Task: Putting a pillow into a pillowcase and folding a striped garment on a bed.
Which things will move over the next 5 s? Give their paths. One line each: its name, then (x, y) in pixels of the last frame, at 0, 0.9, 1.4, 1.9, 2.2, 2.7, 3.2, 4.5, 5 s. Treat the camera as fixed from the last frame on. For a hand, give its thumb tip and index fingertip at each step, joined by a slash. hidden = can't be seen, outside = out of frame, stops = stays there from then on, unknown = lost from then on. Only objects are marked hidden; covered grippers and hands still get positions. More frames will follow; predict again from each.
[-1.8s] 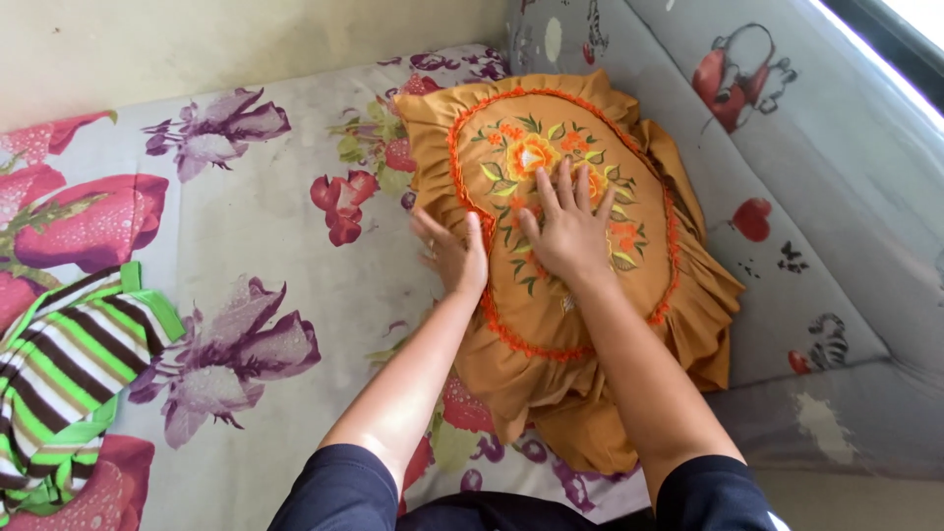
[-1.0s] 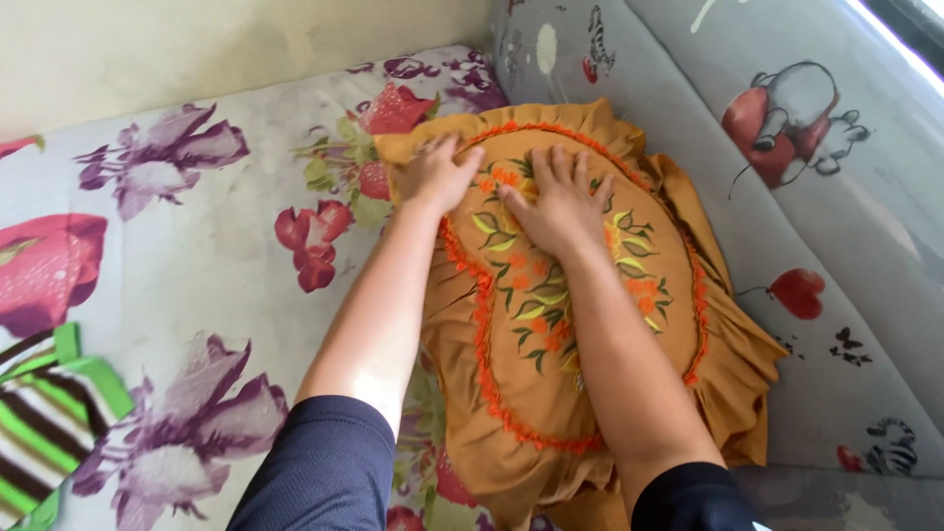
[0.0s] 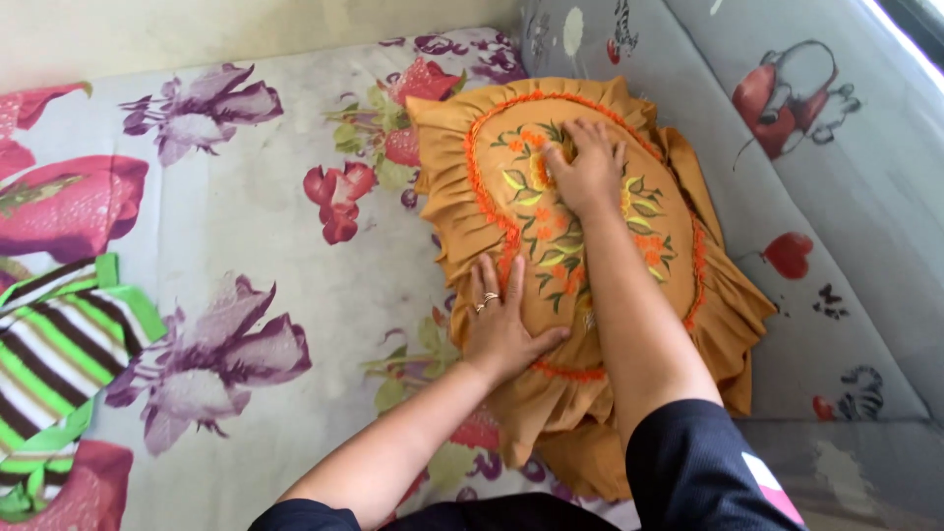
orange embroidered ruffled pillow: (578, 251) (590, 245) (601, 254) (613, 250) (617, 228) (622, 240) (594, 248) (605, 245) (533, 270)
left hand: (563, 329)/(514, 253) (531, 391)/(495, 310) (610, 366)/(569, 267) (619, 363)/(583, 276) (606, 372)/(578, 296) (549, 415)/(524, 332) (519, 348)/(473, 286) (415, 398)/(413, 383) (271, 497)/(280, 453)
right hand: (547, 145)/(568, 120) (652, 220)/(684, 199) (590, 233)/(619, 188) (613, 209)/(647, 175) (634, 211)/(658, 184) (550, 321)/(579, 272) (561, 321)/(619, 279) (576, 313)/(641, 274) (346, 461)/(338, 418)

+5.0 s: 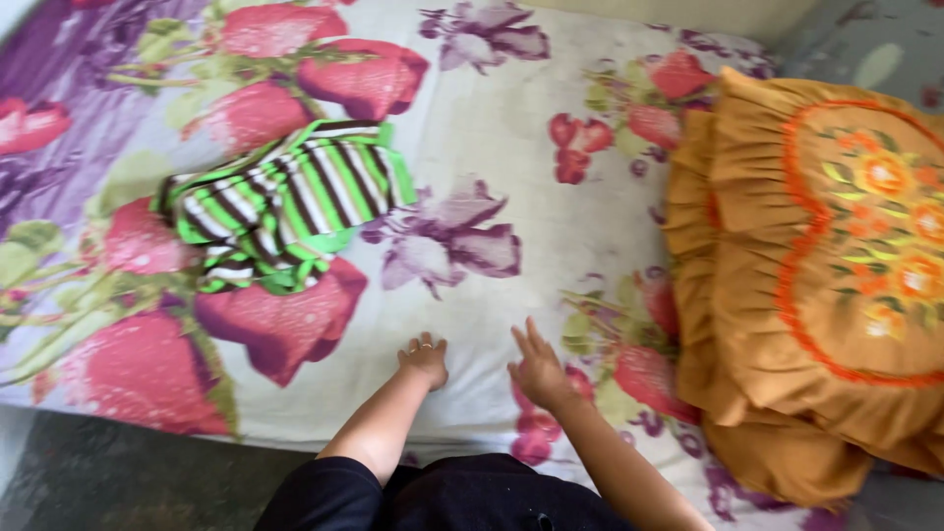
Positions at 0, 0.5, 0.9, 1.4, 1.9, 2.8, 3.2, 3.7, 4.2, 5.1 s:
green, brown and white striped garment: (283, 204) (283, 204) (283, 204) (283, 204) (299, 211) (312, 248) (340, 247) (399, 263) (391, 283) (400, 319)
left hand: (432, 368)/(442, 337) (353, 369)/(379, 338) (367, 370)/(378, 335) (378, 331)/(373, 314) (335, 264)/(328, 243) (407, 323)/(412, 294) (390, 309)/(393, 288) (387, 303)/(384, 278) (419, 329)/(425, 308) (385, 258)/(406, 264)
right hand: (510, 364)/(516, 326) (463, 380)/(475, 344) (469, 368)/(477, 339) (468, 385)/(484, 350) (473, 386)/(497, 359) (467, 270)/(453, 261) (532, 245)/(519, 231) (637, 269)/(626, 252) (470, 286)/(469, 295) (395, 295)/(382, 304)

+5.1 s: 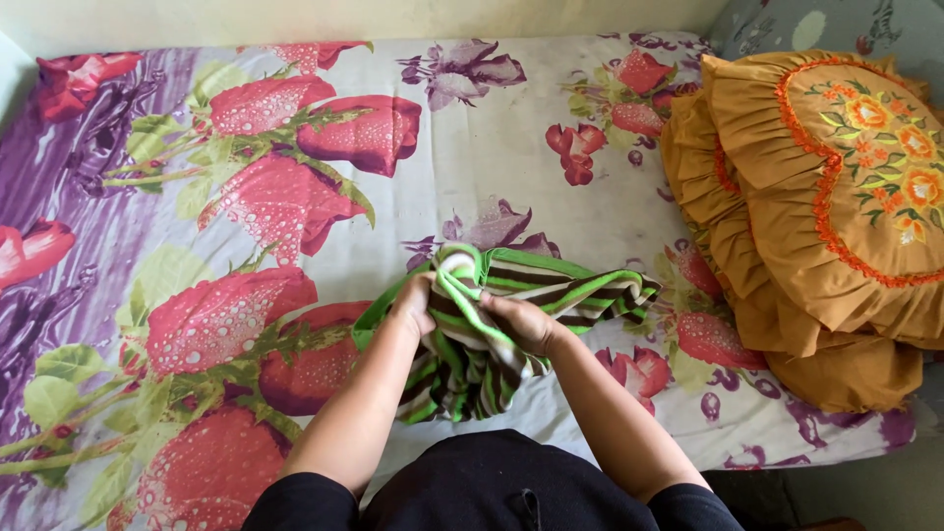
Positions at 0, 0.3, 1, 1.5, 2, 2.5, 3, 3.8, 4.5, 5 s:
green, brown and white striped garment: (479, 324) (473, 281) (470, 309) (451, 260) (474, 242) (465, 288) (486, 260) (444, 294) (506, 281) (504, 271)
left hand: (444, 274)/(465, 275) (427, 208)/(441, 199) (372, 222)/(369, 219) (512, 325)/(487, 267) (459, 241)/(463, 208) (507, 238)/(493, 222) (465, 256)/(469, 246) (514, 237)/(503, 217) (507, 270)/(496, 249) (479, 247)/(478, 249)
right hand: (478, 300)/(462, 314) (512, 309)/(518, 302) (549, 322)/(554, 314) (581, 193)/(566, 187) (624, 169)/(604, 170) (512, 252)/(502, 215) (635, 166)/(628, 156) (508, 253)/(502, 216) (604, 183)/(596, 169) (581, 195)/(583, 188)

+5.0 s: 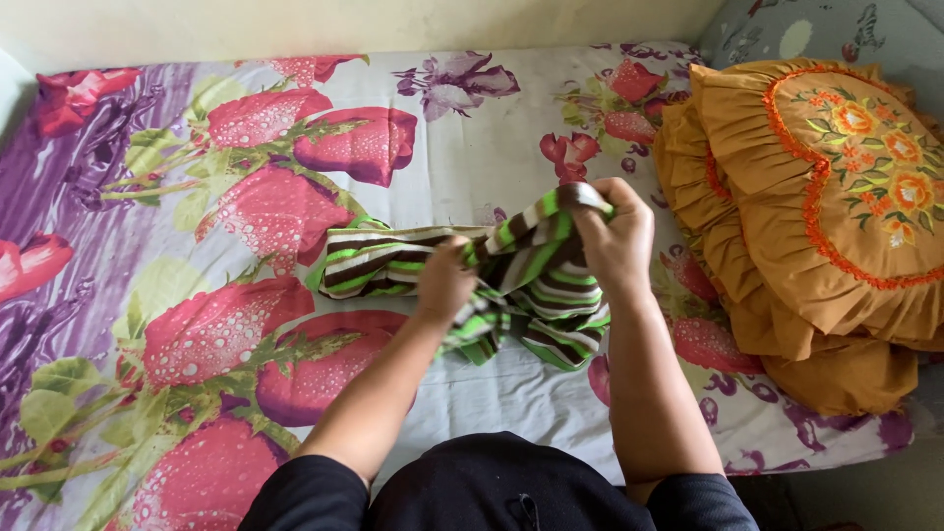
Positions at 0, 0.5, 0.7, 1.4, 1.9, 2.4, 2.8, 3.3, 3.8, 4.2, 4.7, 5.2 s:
green, brown and white striped garment: (501, 280) (528, 252) (523, 260) (505, 282) (507, 284) (512, 279) (528, 278) (528, 263) (514, 286) (513, 279) (487, 266) (451, 283)
left hand: (477, 256)/(476, 258) (362, 236)/(356, 226) (380, 214)/(379, 208) (497, 263)/(508, 213) (501, 230)/(509, 207) (498, 275)/(500, 261) (450, 295)/(447, 284) (352, 220)/(360, 203) (376, 279)/(361, 306) (318, 277)/(337, 248) (170, 144)/(198, 136) (455, 206)/(449, 193)
right hand: (575, 204)/(577, 198) (767, 175)/(773, 173) (698, 187)/(704, 182) (509, 226)/(508, 211) (513, 229)/(528, 200) (594, 190)/(594, 180) (690, 173)/(695, 164) (833, 162)/(839, 155) (765, 175)/(767, 165) (857, 198)/(862, 195) outside (606, 218)/(593, 208)

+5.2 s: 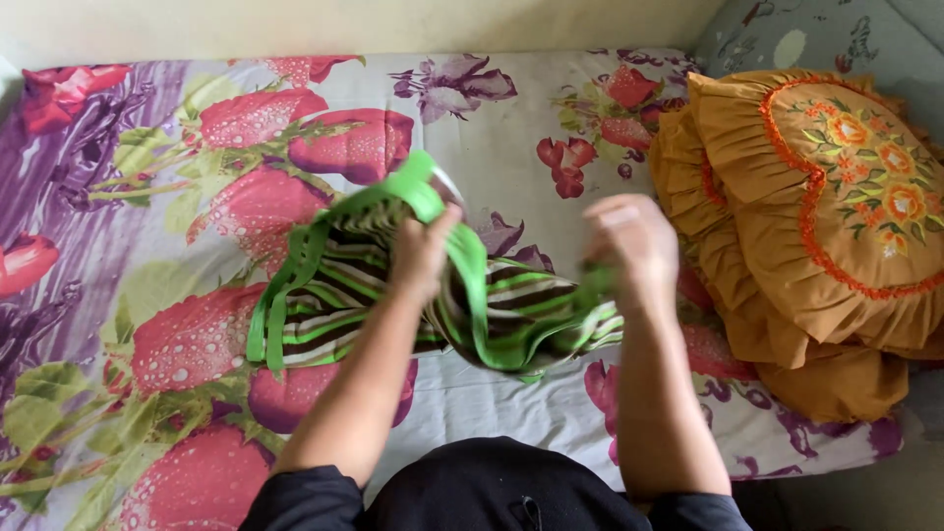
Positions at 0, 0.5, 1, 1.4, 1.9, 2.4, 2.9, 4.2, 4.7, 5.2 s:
green, brown and white striped garment: (450, 288) (418, 292) (417, 292) (413, 296) (413, 295) (413, 295) (434, 304) (431, 297) stops
left hand: (455, 209)/(449, 196) (481, 247)/(501, 250) (480, 239)/(489, 249) (489, 252)/(486, 266) (489, 263)/(499, 271) (459, 238)/(487, 245) (389, 226)/(423, 228) (501, 245)/(505, 221) (524, 263)/(522, 228) (522, 225)/(524, 204)
right hand: (608, 225)/(595, 215) (503, 264)/(502, 237) (497, 262)/(500, 233) (501, 262)/(507, 236) (496, 267)/(511, 246) (510, 261)/(510, 251) (532, 287)/(517, 295) (556, 231)/(548, 239) (546, 215)/(528, 223) (535, 173)/(518, 168)

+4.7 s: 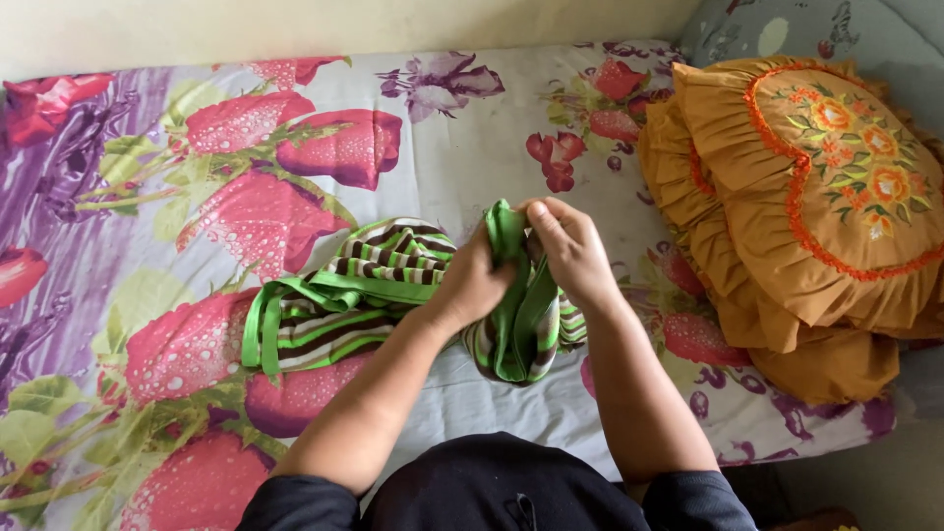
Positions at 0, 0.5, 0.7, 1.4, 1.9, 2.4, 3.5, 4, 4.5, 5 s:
green, brown and white striped garment: (420, 292) (427, 291) (418, 291) (427, 252) (400, 262) (425, 300) (388, 305) (414, 212) (471, 156) (461, 224)
left hand: (514, 256)/(510, 222) (510, 218)/(511, 198) (532, 251)/(524, 214) (305, 113)/(305, 98) (204, 136)/(208, 118) (440, 259)/(419, 219) (334, 299)/(343, 306) (352, 185)/(365, 176) (371, 198)/(382, 198) (393, 283)/(369, 293)
right hand: (534, 208)/(517, 216) (520, 165)/(504, 161) (490, 204)/(495, 156) (558, 249)/(556, 230) (548, 265)/(549, 258) (494, 220)/(496, 219) (462, 342)/(477, 289) (490, 226)/(490, 218) (572, 193)/(603, 176) (544, 276)/(573, 277)

